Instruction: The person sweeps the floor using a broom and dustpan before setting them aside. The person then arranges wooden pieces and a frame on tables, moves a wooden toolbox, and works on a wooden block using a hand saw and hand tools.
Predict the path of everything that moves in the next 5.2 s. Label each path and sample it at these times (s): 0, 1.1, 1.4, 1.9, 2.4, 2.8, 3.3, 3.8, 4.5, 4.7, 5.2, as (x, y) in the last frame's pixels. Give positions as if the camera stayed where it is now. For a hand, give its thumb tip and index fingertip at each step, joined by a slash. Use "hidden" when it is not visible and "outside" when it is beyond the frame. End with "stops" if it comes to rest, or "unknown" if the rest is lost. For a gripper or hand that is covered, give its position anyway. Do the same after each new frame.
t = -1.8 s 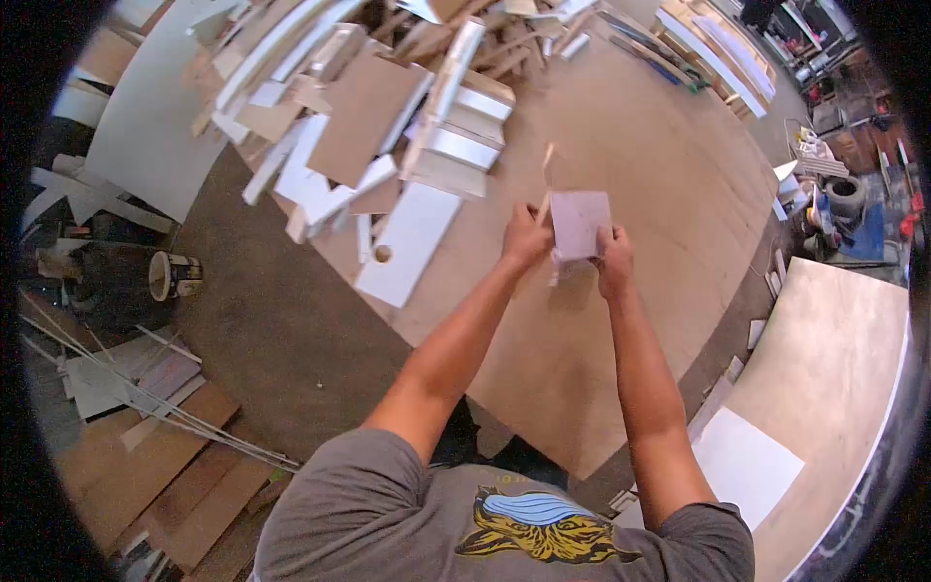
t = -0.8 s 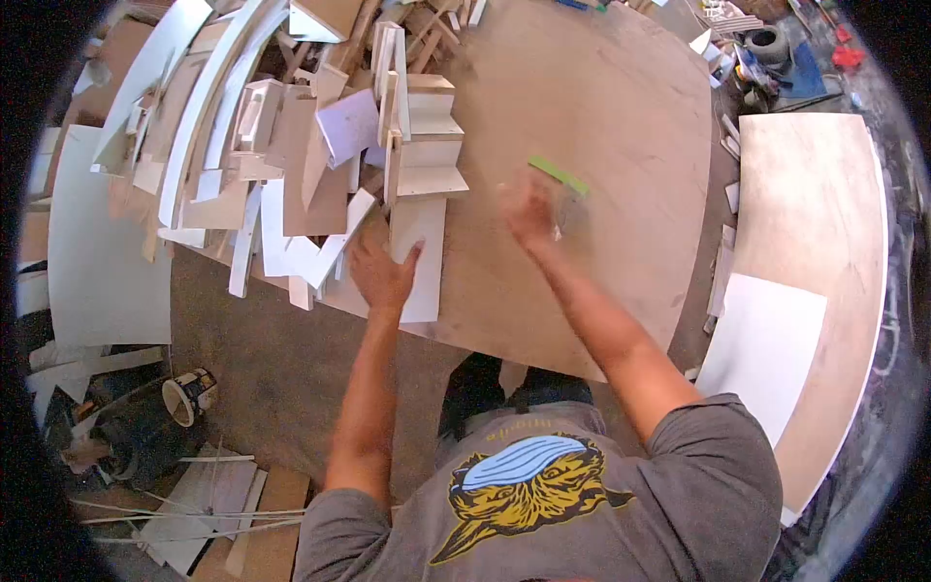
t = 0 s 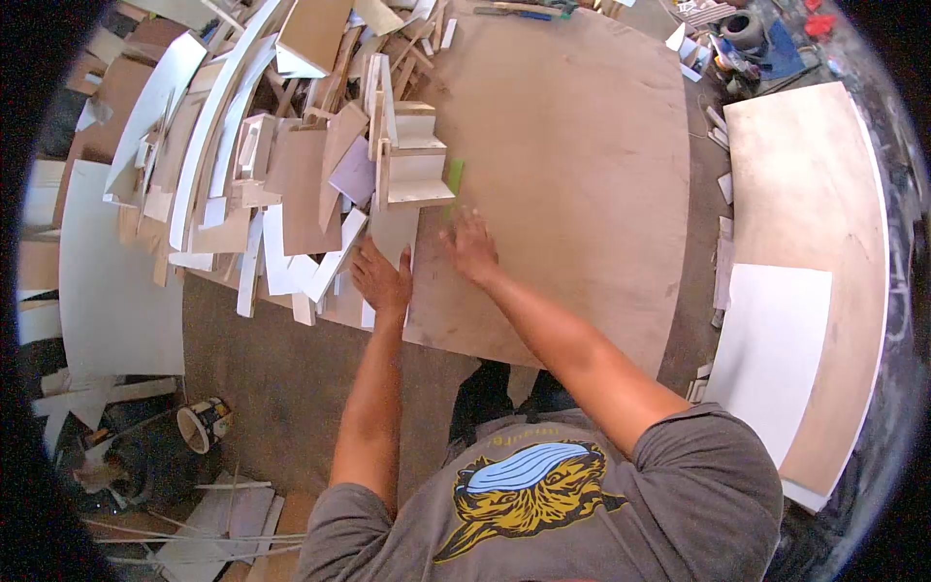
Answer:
left hand: (404, 249)/(365, 235) (757, 252)/(754, 257) (765, 222)/(760, 226) (757, 121)/(755, 129) (720, 42)/(720, 48) outside/(691, 4) outside outside outside stops
right hand: (444, 234)/(460, 212) (757, 262)/(755, 241) (771, 235)/(768, 218) (762, 131)/(757, 118) (730, 48)/(722, 41) outside outside outside outside outside outside

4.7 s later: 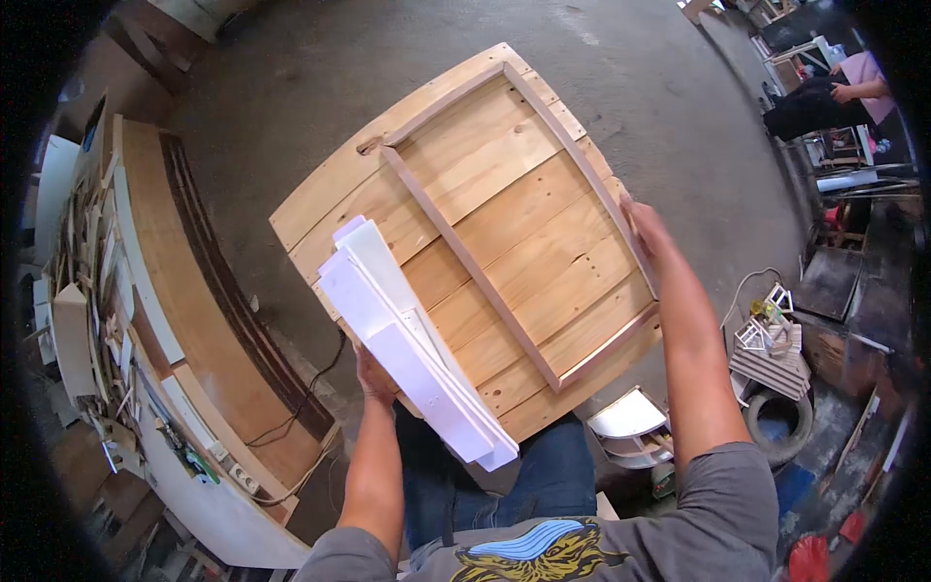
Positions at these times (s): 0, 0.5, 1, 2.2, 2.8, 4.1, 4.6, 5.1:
small wooden plank table: (465, 247) (471, 248) (491, 246) (487, 246) (475, 246) (474, 272) (474, 265) (476, 265)
rectangular wooden frame: (519, 223) (525, 224) (532, 225) (531, 224) (535, 243) stops
right hand: (624, 198)/(620, 212) (614, 210)/(627, 198) (617, 221)/(623, 211) (619, 220)/(623, 211) (629, 198)/(635, 196) (618, 204)/(616, 204) (627, 211)/(622, 209) (628, 208)/(623, 208)

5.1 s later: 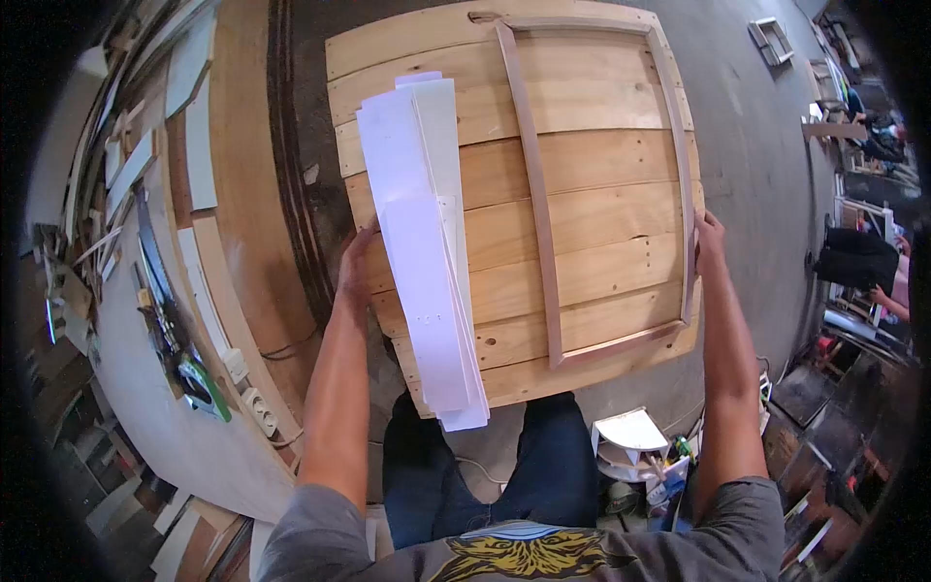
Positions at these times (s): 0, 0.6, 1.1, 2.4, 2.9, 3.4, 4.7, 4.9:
small wooden plank table: (521, 207) (511, 208) (508, 210) (444, 140) stops
wooden compartment toolbox: (630, 445) (630, 445) (630, 445) (630, 445) (667, 450) (652, 437) (675, 475) (623, 486)
left hand: (368, 231)/(386, 218) (337, 235)/(353, 227) (317, 219)/(336, 217) (715, 484)/(709, 472) (694, 461)/(693, 447) (691, 448)/(686, 444) outside outside
right hand: (697, 209)/(690, 209) (691, 207)/(685, 210) (690, 209)/(685, 209) (715, 492)/(719, 490) (686, 481)/(685, 485) (673, 474)/(670, 476) (746, 561)/(752, 550) outside

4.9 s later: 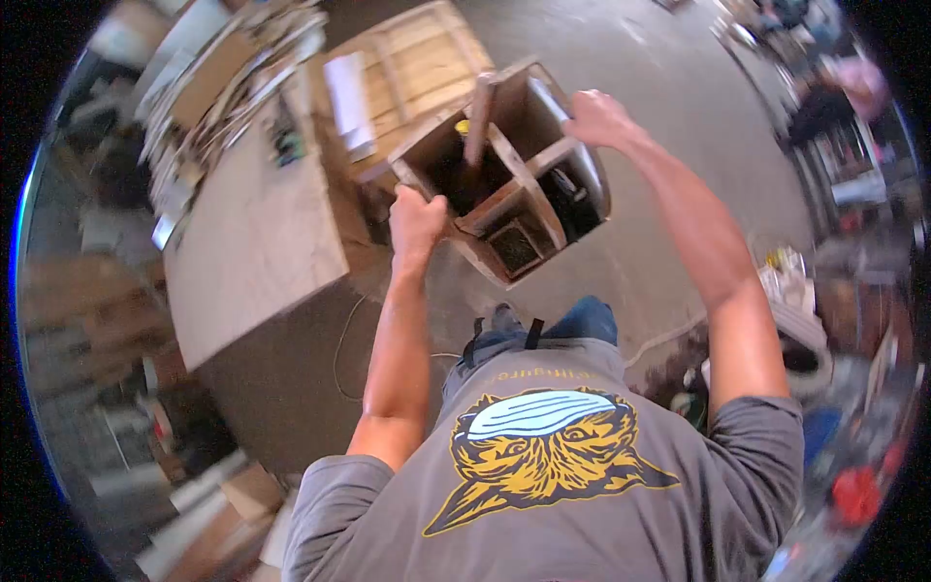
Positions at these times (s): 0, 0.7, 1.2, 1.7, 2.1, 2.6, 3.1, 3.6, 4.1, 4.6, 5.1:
wooden compartment toolbox: (505, 172) (231, 148) (246, 241) (250, 243) (257, 237) (253, 241) (216, 218) (200, 197) (198, 189) stops
left hand: (443, 199)/(419, 200) (168, 252)/(166, 262) (195, 285)/(197, 295) (198, 291)/(195, 302) (182, 269)/(182, 259) (183, 267)/(187, 257) (163, 254)/(165, 243) (157, 232)/(159, 228) (158, 217)/(156, 214) (154, 212)/(155, 214) (158, 214)/(161, 219)
right hand: (579, 128)/(588, 126) (196, 133)/(206, 126) (209, 188)/(213, 180) (207, 204)/(208, 189) (238, 247)/(233, 228) (229, 243)/(226, 234) (194, 222)/(192, 213) (188, 191)/(184, 187) (188, 176)/(185, 173) (181, 178)/(184, 166) (195, 200)/(203, 194)

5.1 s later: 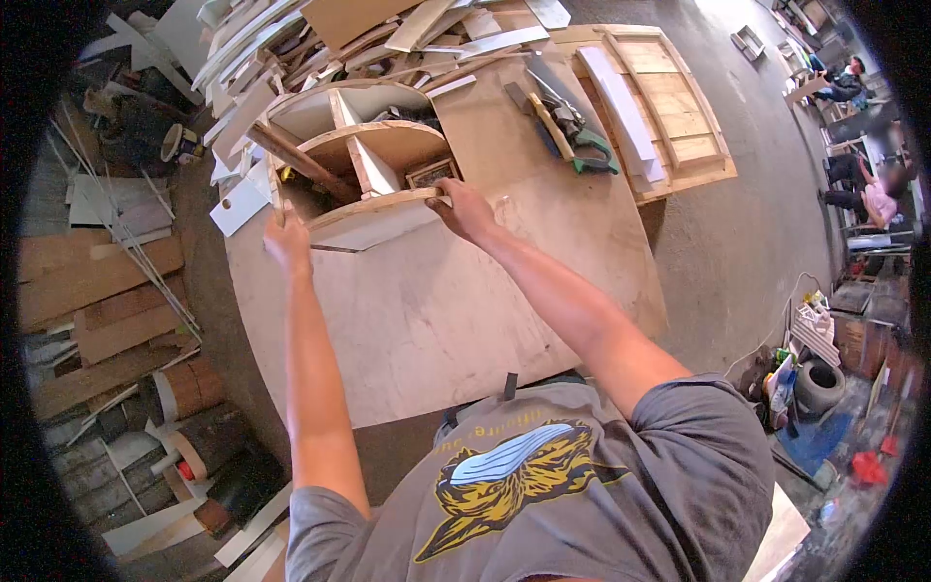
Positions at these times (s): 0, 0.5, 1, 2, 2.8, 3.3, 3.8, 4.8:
green-handled hand saw: (570, 119) (570, 119) (570, 119) (570, 119) (570, 119) (570, 119) (563, 90) (572, 114)
long screwdriver: hidden hidden (549, 101) (549, 101) (549, 101) (549, 101) (546, 96) (590, 132)
narrow wooden block: (550, 128) (550, 128) (550, 128) (550, 128) (542, 112) (543, 111) (545, 115) (551, 142)
left hand: (289, 203)/(292, 211) (288, 199)/(289, 207) (418, 270)/(411, 272) (624, 222)/(617, 228) (551, 126)/(532, 131) (556, 130)/(544, 130) (560, 135)/(547, 135) (580, 160)/(565, 170)
right hand: (428, 200)/(437, 191) (431, 209)/(439, 192) (551, 225)/(548, 201) (665, 178)/(657, 156) (604, 120)/(597, 110) (557, 117)/(570, 99) (555, 114)/(571, 105) (609, 148)/(607, 143)

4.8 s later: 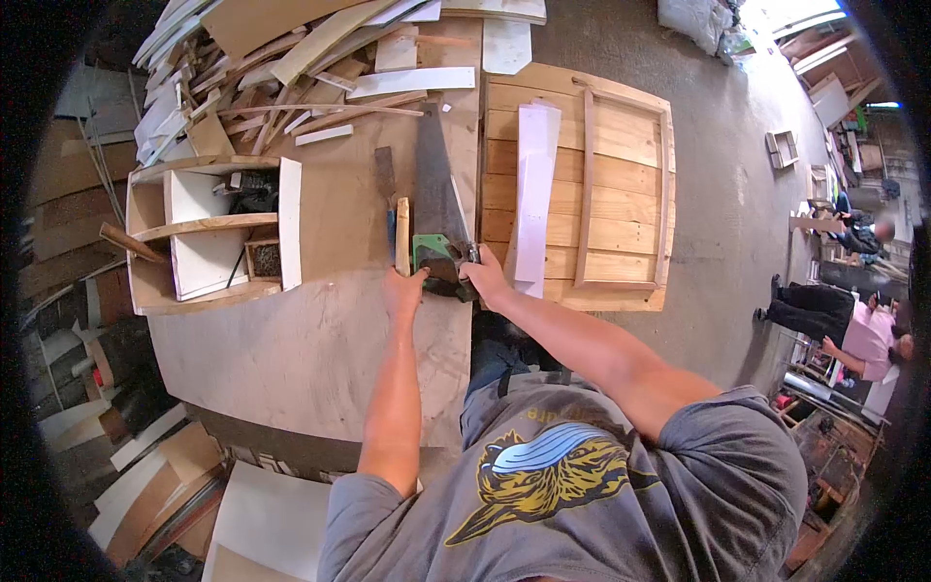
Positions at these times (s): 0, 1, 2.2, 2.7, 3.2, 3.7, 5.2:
green-handled hand saw: (439, 211) (445, 211) (448, 193) (488, 199) (613, 209) (651, 206) (641, 203)
long screwdriver: (465, 230) (483, 243) (472, 219) (521, 221) (626, 237) (653, 230) (646, 198)
narrow wooden block: (402, 237) (414, 244) (379, 205) (439, 224) (573, 231) (627, 214) (623, 217)
blue-handled chisel: (388, 196) (388, 196) (389, 196) (456, 245) (581, 228) (630, 223) (619, 199)
left hand: (426, 269)/(407, 272) (434, 286)/(427, 287) (405, 230)/(381, 237) (465, 252)/(460, 256) (594, 262)/(579, 253) (638, 241)/(625, 239) (628, 242)/(613, 229)
right hand: (461, 270)/(466, 260) (471, 284)/(476, 260) (469, 263)/(476, 247) (528, 271)/(523, 250) (640, 273)/(631, 254) (659, 250)/(656, 240) (652, 224)/(660, 218)

